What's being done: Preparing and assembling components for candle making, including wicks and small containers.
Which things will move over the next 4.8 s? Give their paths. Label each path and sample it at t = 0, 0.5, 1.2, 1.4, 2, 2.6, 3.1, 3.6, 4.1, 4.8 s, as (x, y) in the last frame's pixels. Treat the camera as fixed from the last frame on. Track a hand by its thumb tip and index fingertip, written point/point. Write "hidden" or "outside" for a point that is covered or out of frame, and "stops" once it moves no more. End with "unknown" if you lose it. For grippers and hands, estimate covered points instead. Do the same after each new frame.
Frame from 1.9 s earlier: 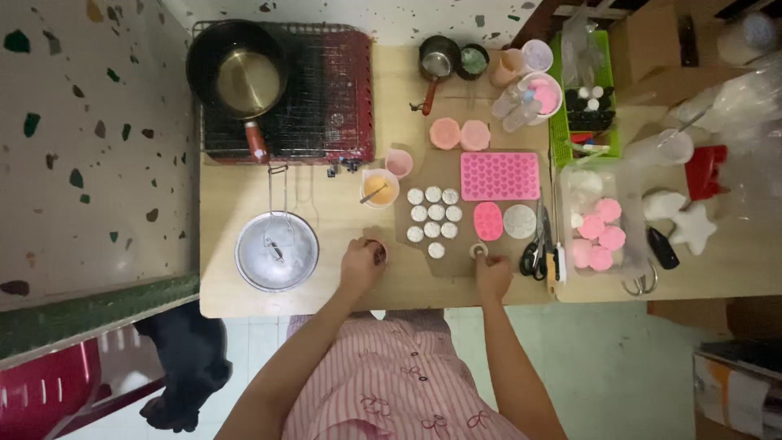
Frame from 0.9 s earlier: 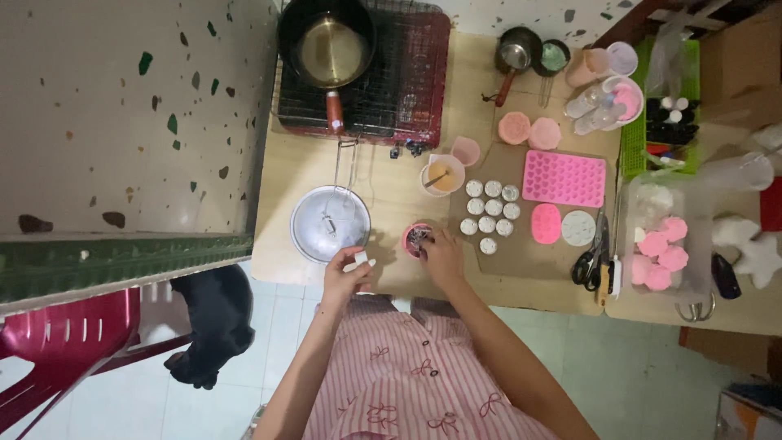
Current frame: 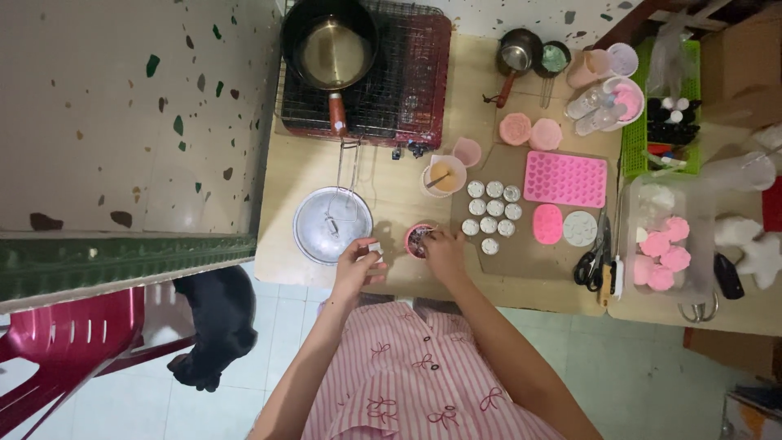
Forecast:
white roll of adhesive dots: (374, 251) (382, 234) (484, 223) (482, 219) (482, 222) (505, 247) (497, 270) (499, 271) (498, 271) (489, 273)
candle wick with metal tab: hidden (428, 239) (459, 278) (459, 280) (459, 277) (525, 262) (547, 259) (534, 260) (525, 261) (514, 263)
left hand: (377, 254)/(375, 241) (389, 240)/(383, 226) (470, 222)/(492, 205) (466, 217)/(488, 201) (486, 235)/(487, 203) (502, 262)/(502, 224) (493, 281)/(521, 263) (489, 281)/(524, 254) (487, 282)/(525, 252) (481, 283)/(499, 256)
right hand: (426, 249)/(424, 245) (434, 244)/(430, 235) (460, 285)/(465, 272) (459, 285)/(462, 274) (457, 283)/(454, 272) (531, 270)/(537, 263) (547, 273)/(550, 261) (536, 271)/(542, 259) (525, 273)/(537, 261) (517, 273)/(527, 266)

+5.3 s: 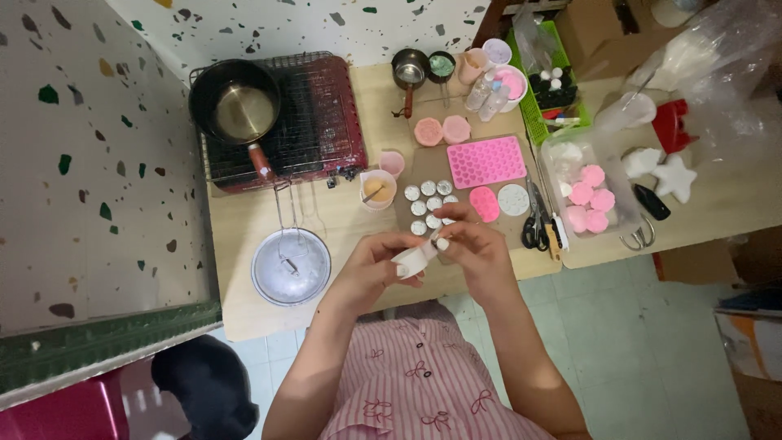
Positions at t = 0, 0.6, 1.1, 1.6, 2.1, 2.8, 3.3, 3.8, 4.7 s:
white roll of adhesive dots: (411, 262) (406, 242) (378, 227) (346, 249) (381, 231) (388, 242) (388, 250) (392, 253) (332, 247)
silver tealight cup: (444, 187) (444, 187) (444, 187) (443, 192) (413, 167) (414, 211) (407, 219) (415, 206) (447, 182)
candle wick with metal tab: (436, 238) (419, 226) (422, 212) hidden hidden (411, 197) (402, 207) (408, 198) (448, 180)
left hand: (399, 272)/(423, 245) (393, 248)/(413, 233) (366, 231)/(377, 221) (344, 225)/(356, 238) (394, 194)/(412, 201) (393, 208)/(430, 206) (394, 216)/(427, 209) (396, 206)/(415, 219) (327, 249)/(335, 232)
right hand: (443, 246)/(441, 237) (428, 234)/(427, 227) (452, 205)/(435, 199) (450, 184)/(454, 180) (437, 184)/(428, 167) (431, 226)/(428, 213) (420, 228)/(419, 215) (423, 217)/(425, 203) (453, 185)/(453, 179)

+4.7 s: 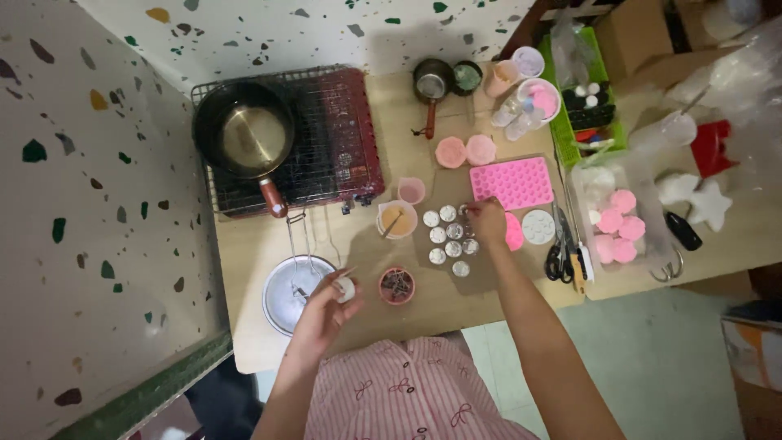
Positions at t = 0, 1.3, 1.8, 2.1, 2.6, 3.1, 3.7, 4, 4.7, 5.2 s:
white roll of adhesive dots: (345, 288) (341, 288) (343, 282) (366, 258) (401, 276) (419, 314) (421, 315) (421, 317) (422, 315) (416, 321)
candle wick with metal tab: hidden hidden (395, 280) (392, 299) (441, 296) (455, 299) (445, 297) (441, 303) stops
left hand: (339, 293)/(348, 271) (340, 293)/(344, 288) (341, 287)/(342, 284) (364, 271)/(370, 261) (405, 290)/(404, 270) (431, 329)/(438, 303) (424, 332)/(440, 295) (426, 331)/(440, 295) (428, 324)/(436, 296) (425, 331)/(435, 301)
right hand: (470, 210)/(470, 203) (388, 292)/(385, 286) (399, 283)/(394, 277) (400, 308)/(394, 303) (441, 310)/(439, 301) (462, 304)/(456, 296) (453, 306)/(452, 296) (448, 313)/(450, 302) (445, 310)/(447, 301) (442, 304)/(441, 298)

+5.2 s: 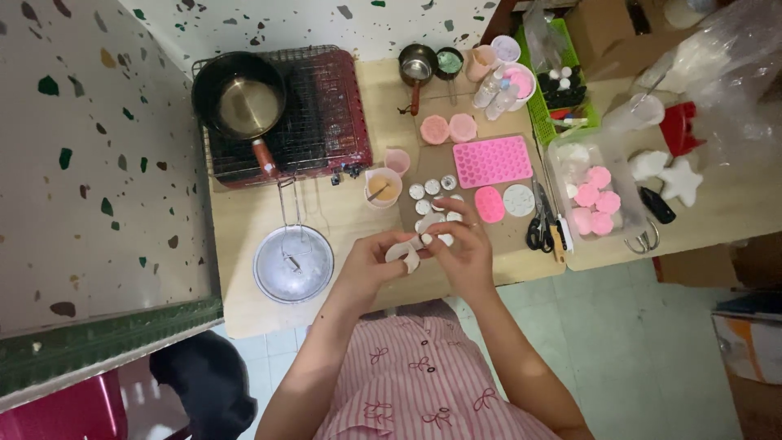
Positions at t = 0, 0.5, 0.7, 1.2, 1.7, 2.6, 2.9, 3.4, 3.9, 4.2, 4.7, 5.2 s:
white roll of adhesive dots: (402, 255) (406, 249) (408, 249) (409, 232) (392, 208) (351, 222) (381, 237) (403, 226) (396, 236) stops
silver tealight cup: (433, 186) (433, 186) (433, 186) (433, 186) (433, 186) (437, 180) (438, 171) (417, 189) (411, 205) (419, 224) (419, 229) (419, 211)
candle wick with metal tab: (423, 236) (421, 234) (429, 228) (433, 215) hidden hidden hidden (424, 205) (427, 218) (429, 227) (423, 230) (420, 214)
left hand: (410, 265)/(421, 239) (410, 261)/(422, 233) (405, 256)/(423, 232) (403, 238)/(420, 218) (391, 213)/(402, 198) (351, 207)/(361, 214) (383, 220)/(393, 213) (412, 198)/(426, 197) (403, 218)/(421, 206) (411, 237)/(432, 211) (410, 248)/(429, 215) (407, 229)/(418, 221)
right hand: (426, 240)/(426, 232) (428, 239)/(428, 230) (431, 235)/(431, 227) (440, 215)/(414, 200) (477, 189)/(455, 176) (439, 181)/(440, 180) (450, 174)/(449, 170) (434, 211)/(433, 203) (440, 267)/(444, 262) (448, 243)/(446, 228) (431, 239)/(426, 226) (424, 219)/(424, 209)

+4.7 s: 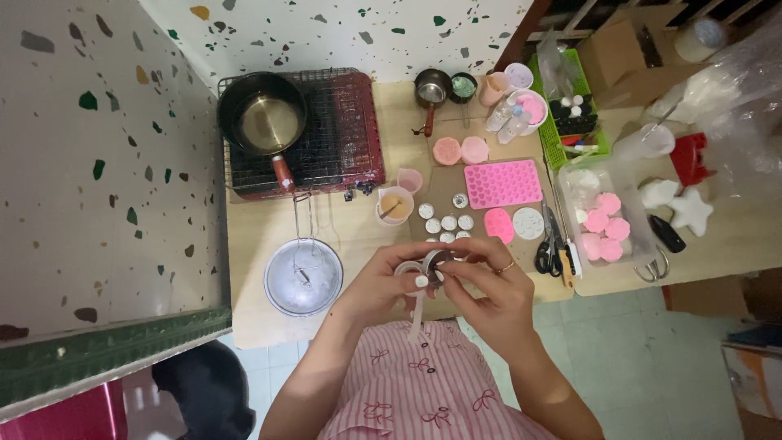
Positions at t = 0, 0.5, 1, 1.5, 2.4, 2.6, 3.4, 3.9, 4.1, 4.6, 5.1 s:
white roll of adhesive dots: (409, 275) (408, 271) (379, 292) (335, 279) (324, 288) (319, 277) (297, 267) (298, 266) (304, 261) stops
silver tealight cup: (436, 265) (435, 245) (445, 229) (441, 193) hidden hidden (441, 195) stops
metal stirring spoon: (390, 209) (390, 209) (390, 209) (390, 209) (397, 197) (393, 198) (390, 193) (394, 201) (393, 200) (389, 196) (395, 200)
candle wick with metal tab: (440, 265) (435, 246) (448, 232) (443, 196) hidden hidden hidden hidden hidden hidden hidden
left hand: (425, 281)/(443, 247) (421, 260)/(431, 252) (373, 278)/(389, 273) (325, 261)/(343, 259) (315, 290)/(321, 268) (308, 281)/(319, 266) (291, 273)/(292, 259) (293, 272)/(297, 258) (298, 267)/(300, 254) (303, 263)/(309, 251) (302, 263)/(308, 253)
right hand: (447, 275)/(443, 263) (438, 252)/(439, 242) (451, 230)/(451, 227) (440, 197)/(442, 191) (402, 203)/(407, 201) (398, 202)/(399, 200) (392, 196)/(392, 192) (400, 206)/(401, 203) (395, 206)/(399, 198) (389, 196)/(391, 190) (401, 204)/(403, 199)

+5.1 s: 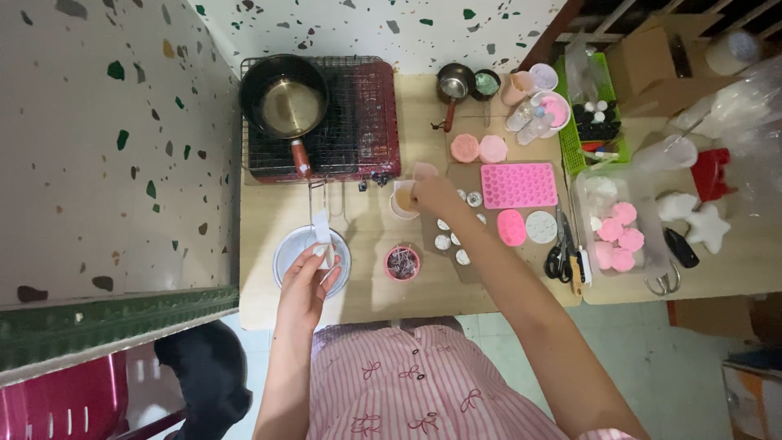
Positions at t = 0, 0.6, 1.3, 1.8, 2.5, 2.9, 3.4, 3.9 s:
white roll of adhesive dots: (324, 253) (318, 254) (320, 246) (325, 248) (332, 246) (327, 248) (340, 252) (346, 251)
left hand: (318, 255)/(323, 245) (304, 251)/(315, 247) (317, 254)/(316, 240) (320, 255)/(322, 240) (321, 248)/(326, 242) (317, 252)/(321, 245) (335, 256)/(337, 247) (340, 253)/(342, 246)
right hand: (416, 202)/(419, 198) (414, 199)/(415, 197) (419, 204)/(418, 201) (414, 204)/(412, 203) (418, 199)/(417, 196) (415, 263)/(416, 256) (407, 272)/(408, 263) (415, 268)/(413, 261)

